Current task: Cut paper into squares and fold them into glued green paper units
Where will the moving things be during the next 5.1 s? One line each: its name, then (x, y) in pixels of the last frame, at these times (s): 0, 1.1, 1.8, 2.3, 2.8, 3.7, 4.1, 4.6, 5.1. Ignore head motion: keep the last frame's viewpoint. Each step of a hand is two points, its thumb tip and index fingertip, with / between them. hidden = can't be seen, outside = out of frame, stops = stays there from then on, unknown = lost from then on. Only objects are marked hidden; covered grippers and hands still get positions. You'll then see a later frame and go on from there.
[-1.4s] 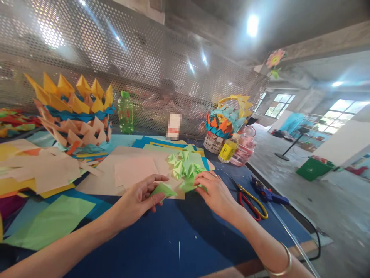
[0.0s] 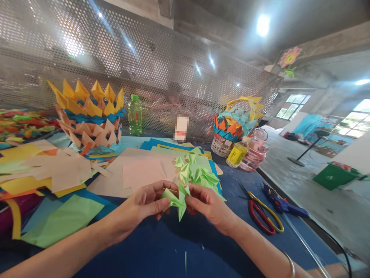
folded green paper unit: (172, 198) (173, 202) (171, 202) (173, 205) (176, 210) (170, 198) (171, 196) (171, 198) (169, 195)
folded green paper unit: (183, 198) (189, 191) (187, 195) (191, 193) (191, 195) stops
blue hot glue gun: (282, 204) (282, 204) (282, 204) (282, 204) (282, 204) (282, 204) (283, 200) (278, 200) (264, 201)
left hand: (175, 198)/(178, 194) (175, 201)/(180, 200) (173, 202)/(179, 200) (175, 206)/(181, 202) (176, 212)/(187, 204) (173, 198)/(176, 193) (172, 198)/(176, 192) (174, 200)/(177, 193) (175, 199)/(178, 191)
right hand: (185, 197)/(181, 199) (196, 200)/(187, 198) (188, 203)/(187, 185) (187, 197)/(191, 180) (191, 191)/(192, 193) (243, 196)/(232, 186) (308, 215)/(291, 199) (299, 207)/(283, 195) unknown

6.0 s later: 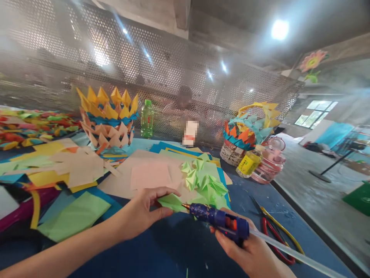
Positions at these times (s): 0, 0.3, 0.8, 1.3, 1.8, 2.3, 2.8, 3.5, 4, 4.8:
folded green paper unit: (172, 202) (173, 204) (173, 207) (173, 206) (173, 204) (172, 201) (170, 194) stops
blue hot glue gun: (220, 219) (214, 224) (211, 226) (210, 226) (213, 224) (215, 223) (254, 222) (308, 229) (302, 232) (302, 232)
left hand: (176, 210)/(181, 198) (175, 211)/(182, 201) (175, 213)/(183, 202) (174, 211)/(182, 201) (173, 208)/(181, 199) (173, 204)/(181, 196) (174, 198)/(179, 189) (175, 200)/(179, 190) stops
right hand: (217, 232)/(213, 229) (215, 232)/(214, 238) (214, 234)/(211, 238) (215, 234)/(211, 237) (217, 233)/(212, 235) (218, 232)/(213, 235) (256, 223)/(251, 215) (316, 240)/(308, 225) (248, 242)/(238, 235) (282, 238)/(287, 248)

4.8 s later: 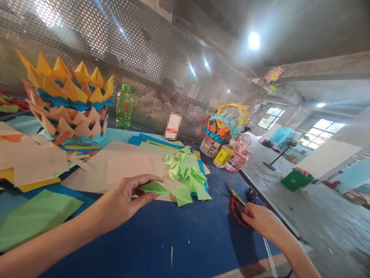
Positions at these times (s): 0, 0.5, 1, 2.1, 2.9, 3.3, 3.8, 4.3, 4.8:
folded green paper unit: (154, 188) (154, 189) (153, 188) (159, 200) (160, 203) (160, 204) (160, 205) (161, 207) (162, 210)
folded green paper unit: (182, 195) (182, 195) (182, 195) (178, 203) (177, 205) (175, 207) (173, 209) (172, 209) (171, 212)
red and yellow scissors: (238, 206) (215, 176) (212, 173) stops
left hand: (160, 192)/(163, 184) (160, 192)/(163, 183) (160, 193)/(164, 184) (163, 203)/(165, 199) (164, 208)/(168, 208) (167, 208)/(168, 209) (165, 209)/(167, 210) (165, 205)/(161, 211) (165, 205)/(159, 214)
right hand: (244, 213)/(247, 219) (221, 179)/(225, 185) (189, 199)/(191, 179) (179, 204)/(176, 204) (178, 205)/(177, 211) (176, 207)/(176, 218) (174, 208)/(175, 218) (173, 210)/(170, 216) (173, 213)/(165, 214)

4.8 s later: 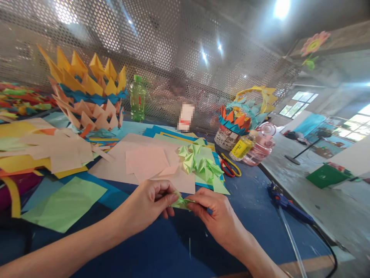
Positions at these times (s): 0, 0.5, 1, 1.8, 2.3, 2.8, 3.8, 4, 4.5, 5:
folded green paper unit: (177, 201) (178, 202) (173, 200) (169, 204) (169, 200) (160, 185) (163, 188) (163, 188) (162, 188) hidden
folded green paper unit: (187, 203) (187, 205) (193, 207) (189, 212) (190, 207) (177, 187) (178, 187) stops
left hand: (181, 196)/(175, 204) (181, 196)/(176, 206) (185, 201)/(184, 203) (181, 208)/(176, 217) (180, 203)/(173, 209) (166, 187)/(164, 188) (167, 175)/(166, 174) (171, 177)/(170, 175) (174, 185)/(176, 184) (179, 202)/(187, 197)
right hand: (189, 205)/(180, 204) (188, 208)/(181, 209) (188, 210)/(190, 218) (184, 216)/(189, 225) (186, 210)/(188, 218) (192, 201)/(190, 179) (240, 219)/(238, 227) (235, 204)/(231, 196) (227, 190)/(227, 195) (216, 193)/(220, 203)

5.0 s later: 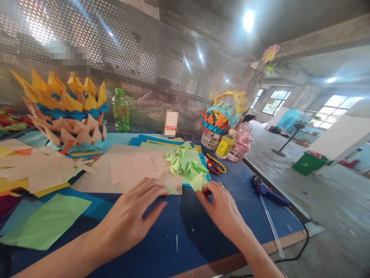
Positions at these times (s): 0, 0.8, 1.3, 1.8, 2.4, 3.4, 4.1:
folded green paper unit: hidden hidden (140, 189) (140, 189) (140, 189) (153, 193) (156, 192)
folded green paper unit: (197, 182) (172, 199) (172, 204) (174, 199) (180, 195) (192, 189) (192, 189)
blue hot glue gun: (267, 191) (267, 191) (267, 191) (267, 191) (267, 191) (258, 183) hidden
left hand: (163, 203)/(170, 197) (167, 195)/(165, 197) (172, 203)/(172, 207) (170, 198)/(168, 205) (168, 208)/(171, 210) (161, 194)/(164, 177) (160, 193)/(162, 193)
right hand: (200, 191)/(204, 200) (178, 201)/(180, 186) (177, 201)/(176, 211) (170, 211)/(172, 205) (181, 200)/(183, 203) (258, 186)/(253, 184) unknown

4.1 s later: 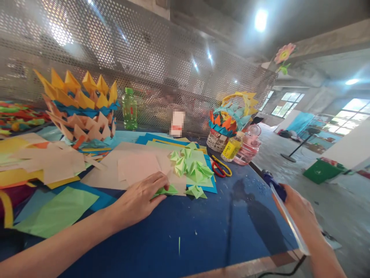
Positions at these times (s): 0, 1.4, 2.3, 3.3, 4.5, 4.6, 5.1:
folded green paper unit: (160, 192) hidden hidden (149, 191) (153, 196) (153, 196) hidden
folded green paper unit: (172, 191) (171, 190) (171, 189) (168, 183) (169, 188) (170, 189) (169, 192)
blue hot glue gun: hidden (200, 199) (202, 200) (255, 194) (273, 199) stops

